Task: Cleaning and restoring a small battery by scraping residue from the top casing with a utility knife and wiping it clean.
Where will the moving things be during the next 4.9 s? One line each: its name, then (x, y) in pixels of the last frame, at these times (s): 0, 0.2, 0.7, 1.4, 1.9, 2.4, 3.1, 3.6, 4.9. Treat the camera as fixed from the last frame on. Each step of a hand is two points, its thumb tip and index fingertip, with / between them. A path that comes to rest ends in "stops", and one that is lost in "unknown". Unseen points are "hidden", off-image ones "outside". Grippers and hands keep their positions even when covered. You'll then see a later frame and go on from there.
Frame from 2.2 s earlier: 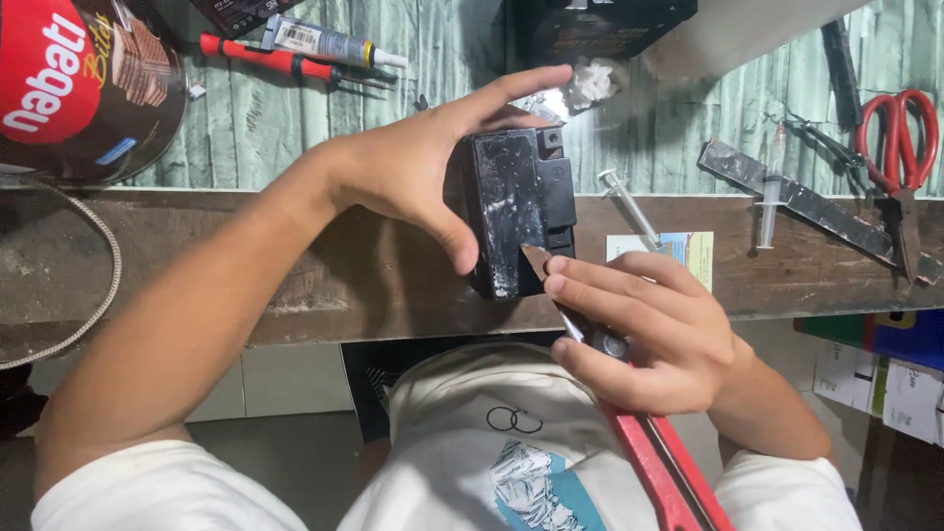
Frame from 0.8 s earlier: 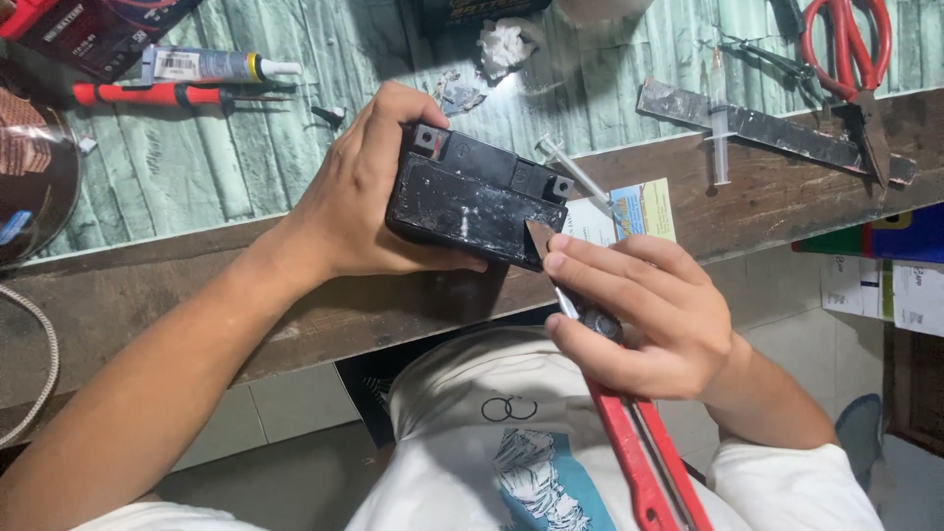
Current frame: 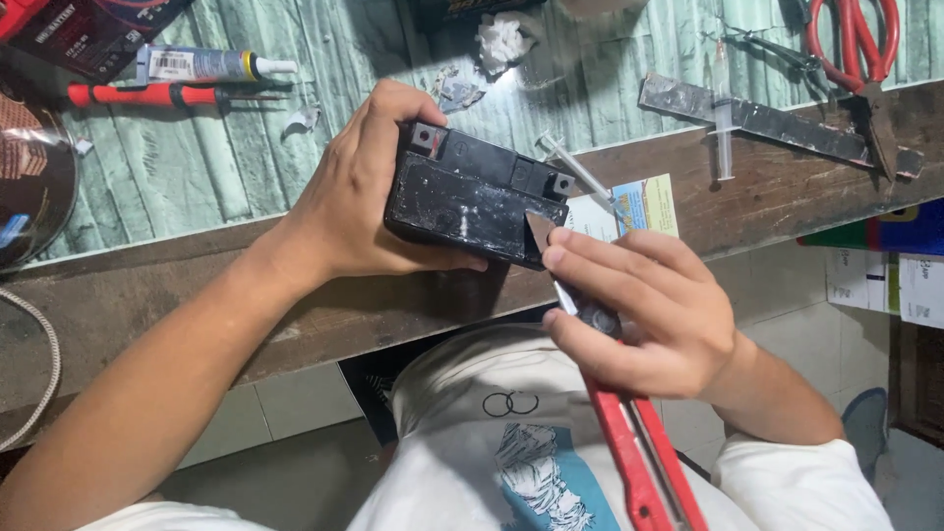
red utility knife: (615, 388) (622, 383) (624, 384) (618, 400) (617, 401) (606, 402) (604, 382) (591, 377) (572, 373)
right hand: (549, 313)/(552, 322) (552, 315)/(559, 323) (553, 317)/(558, 325) (554, 335)/(561, 344) (555, 334)/(562, 340) (550, 333)/(555, 344) (544, 330)/(548, 333) (531, 325)/(535, 330) (506, 312)/(512, 321)

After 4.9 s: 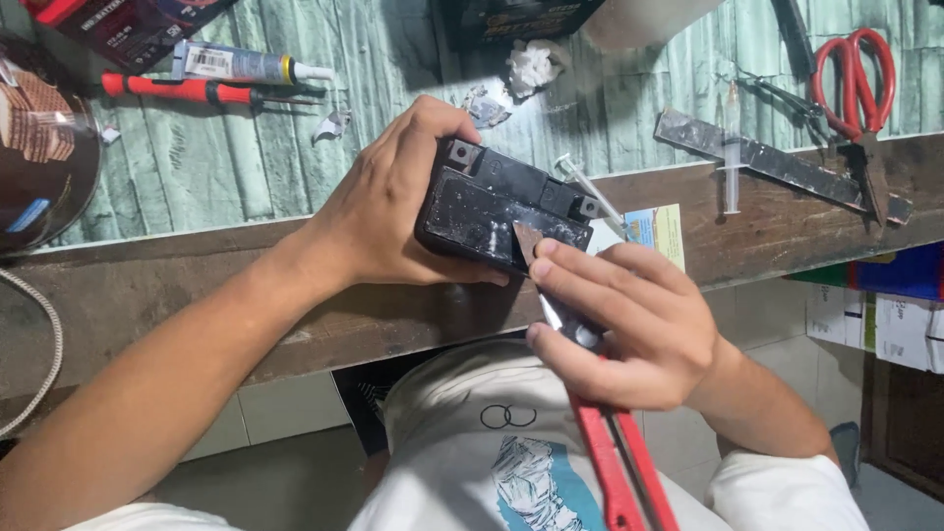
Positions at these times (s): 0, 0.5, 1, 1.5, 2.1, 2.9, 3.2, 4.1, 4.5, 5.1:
red utility knife: (596, 391) (601, 387) (600, 382) (584, 382) (590, 387) (597, 388) (599, 395) (580, 393) (585, 376) (596, 370)
right hand: (532, 328)/(538, 337) (536, 325)/(537, 335) (535, 322)/(537, 331) (532, 320)/(536, 328) (539, 328)/(542, 335) (541, 316)/(544, 330) (532, 318)/(543, 326) (519, 337)/(517, 348) (520, 311)/(522, 319) (521, 291)/(521, 297)

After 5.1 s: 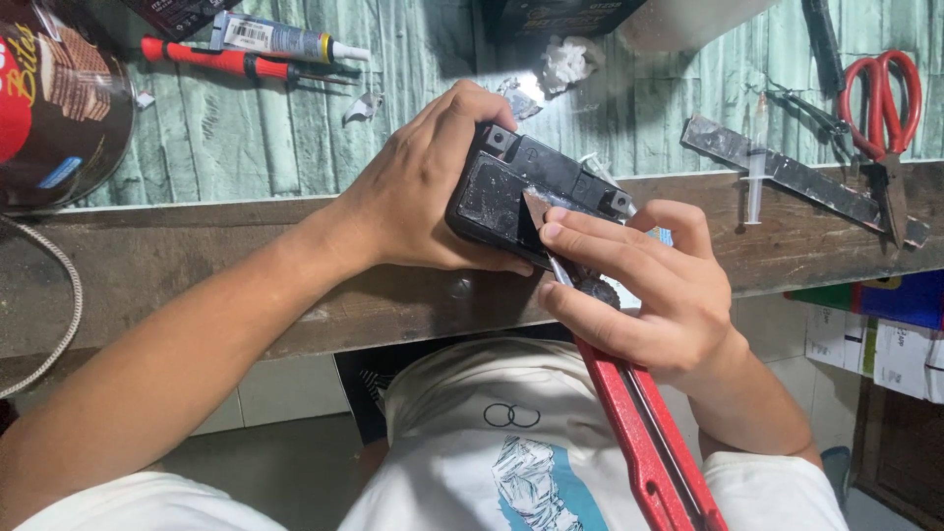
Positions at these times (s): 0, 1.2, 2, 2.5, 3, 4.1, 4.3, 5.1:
small black battery: (534, 195) (574, 186) (544, 205) (539, 207) (538, 206) (537, 209) (537, 211) (546, 212)
red utility knife: (619, 366) (760, 335) (725, 368) (726, 338) (720, 291) (690, 247) (761, 225) (686, 280)
left hand: (530, 268)/(508, 132) (580, 342)/(456, 102) (575, 301)/(469, 138) (585, 303)/(465, 139) (564, 294)/(471, 138) (558, 296)/(470, 138) (559, 303)/(463, 134) (581, 315)/(455, 135)
right hand: (547, 283)/(548, 289) (690, 302)/(730, 297) (658, 355)/(669, 350) (653, 316)/(651, 312) (639, 271)/(628, 273) (603, 212)/(591, 214) (633, 195)/(641, 196) (635, 248)/(660, 256)

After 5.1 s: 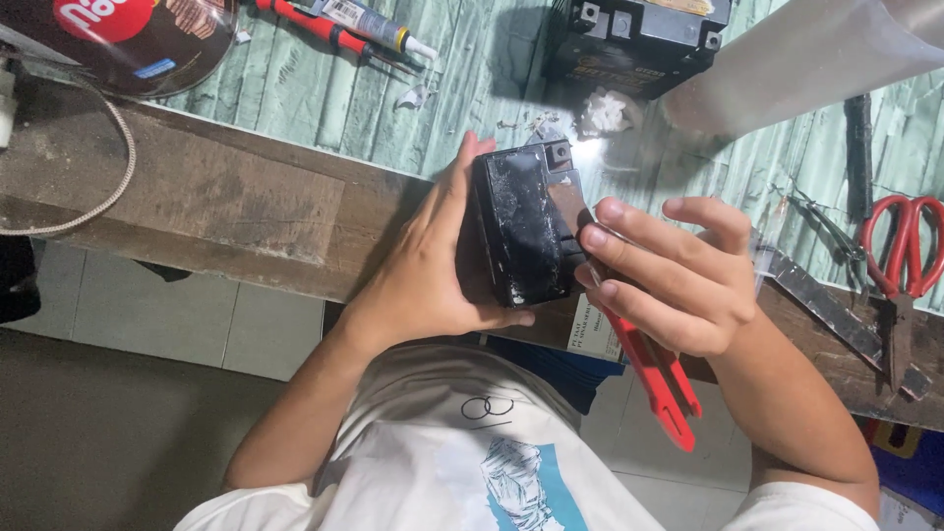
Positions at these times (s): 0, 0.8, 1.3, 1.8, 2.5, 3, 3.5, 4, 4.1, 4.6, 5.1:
red utility knife: (627, 317) (686, 356) (694, 312) (706, 289) (710, 287) (714, 283) (723, 271) (732, 259) (741, 266) (721, 270) (732, 263)
small grey peeled label scrap: (415, 97) hidden hidden hidden (441, 99) hidden hidden hidden hidden (547, 123) (547, 123)
left hand: (536, 332)/(468, 132) (532, 212)/(527, 194) (431, 111)/(413, 109) (465, 89)/(501, 65) (436, 101)/(432, 100) (517, 103)/(573, 102) (514, 101)/(569, 91) (550, 115)/(568, 103) (554, 111)/(569, 101) (578, 73)/(555, 75) (572, 60)/(570, 55)
right hand: (593, 277)/(609, 287) (609, 320)/(624, 313) (642, 274)/(659, 270) (651, 256)/(667, 249) (644, 246)/(671, 241) (654, 243)/(670, 238) (670, 236)/(693, 225) (694, 237)/(751, 255) (703, 239)/(762, 261) (682, 245)/(732, 245) (695, 243)/(750, 247)

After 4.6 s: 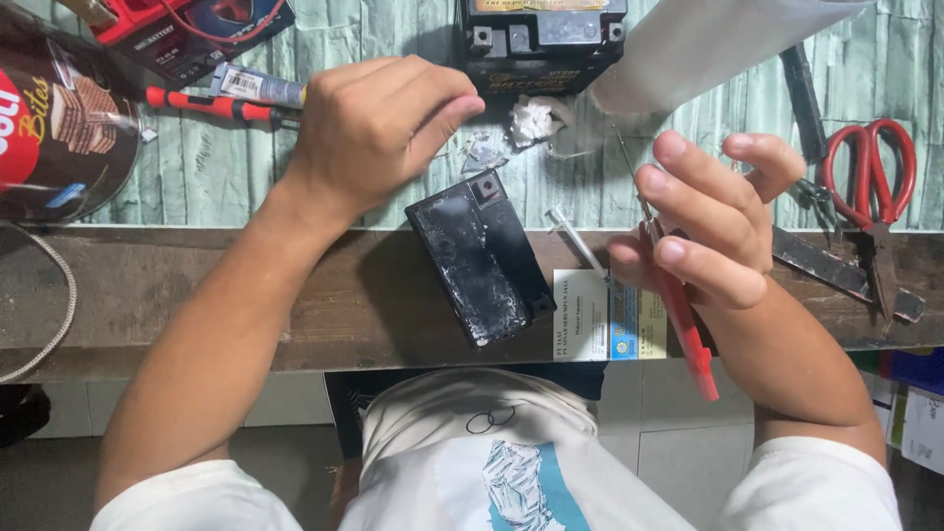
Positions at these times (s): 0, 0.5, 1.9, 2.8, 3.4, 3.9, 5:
red utility knife: (668, 273) (677, 265) (675, 287) (652, 288) (649, 292) (647, 290) (641, 290)
crumpled white tissue wad: (534, 121) (534, 121) (483, 118) (489, 226) (485, 226) (479, 228) (531, 333)
left hand: (482, 97)/(463, 101) (474, 84)/(471, 80) (460, 117)/(478, 109) (462, 234)/(479, 242) (465, 213)/(468, 214) (459, 224)/(463, 211) (502, 324)/(514, 330)
right hand: (626, 253)/(672, 248) (637, 249)/(689, 247) (624, 251)/(664, 251) (599, 251)/(622, 245) (596, 253)/(612, 247) (591, 251)/(609, 245) (585, 254)/(605, 244)

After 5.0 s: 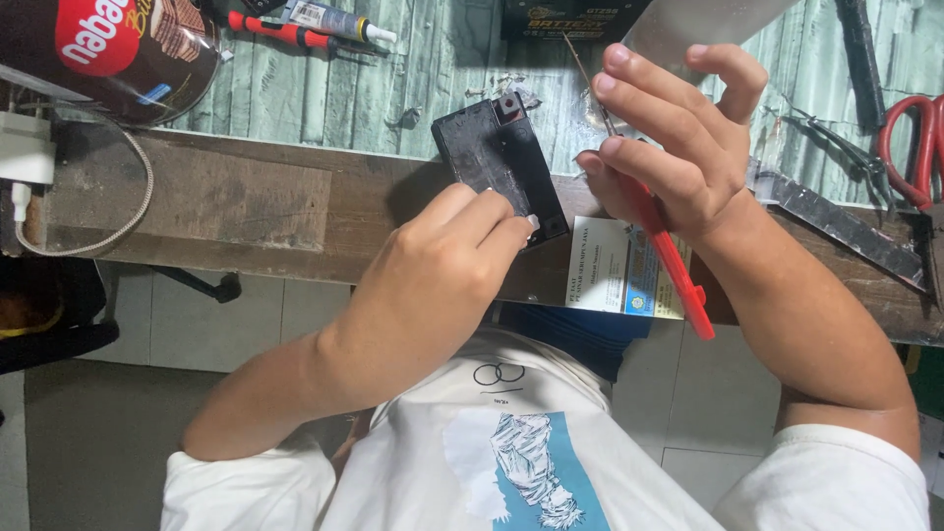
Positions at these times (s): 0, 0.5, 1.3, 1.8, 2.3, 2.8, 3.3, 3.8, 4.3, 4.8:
red utility knife: (642, 196) (642, 199) (643, 190) (658, 180) (658, 176) (652, 189) (644, 169) stops
crumpled white tissue wad: (528, 224) (444, 156) (378, 122) (459, 84) (508, 77) stops
left hand: (506, 227)/(517, 236) (441, 173)/(449, 153) (380, 138)/(380, 129) (450, 102)/(458, 87) (383, 12)/(403, 6) (457, 29)/(475, 17) (478, 122)/(503, 37) (464, 327)/(515, 171) (491, 278)/(494, 130) (539, 277)/(487, 138)
right hand: (591, 158)/(610, 146) (590, 155)/(609, 148) (596, 151)/(616, 141) (609, 136)/(629, 127) (608, 140)/(626, 124) (604, 147)/(627, 135) (611, 141)/(630, 124) (614, 143)/(632, 120) (605, 144)/(625, 124) (606, 142)/(626, 125)

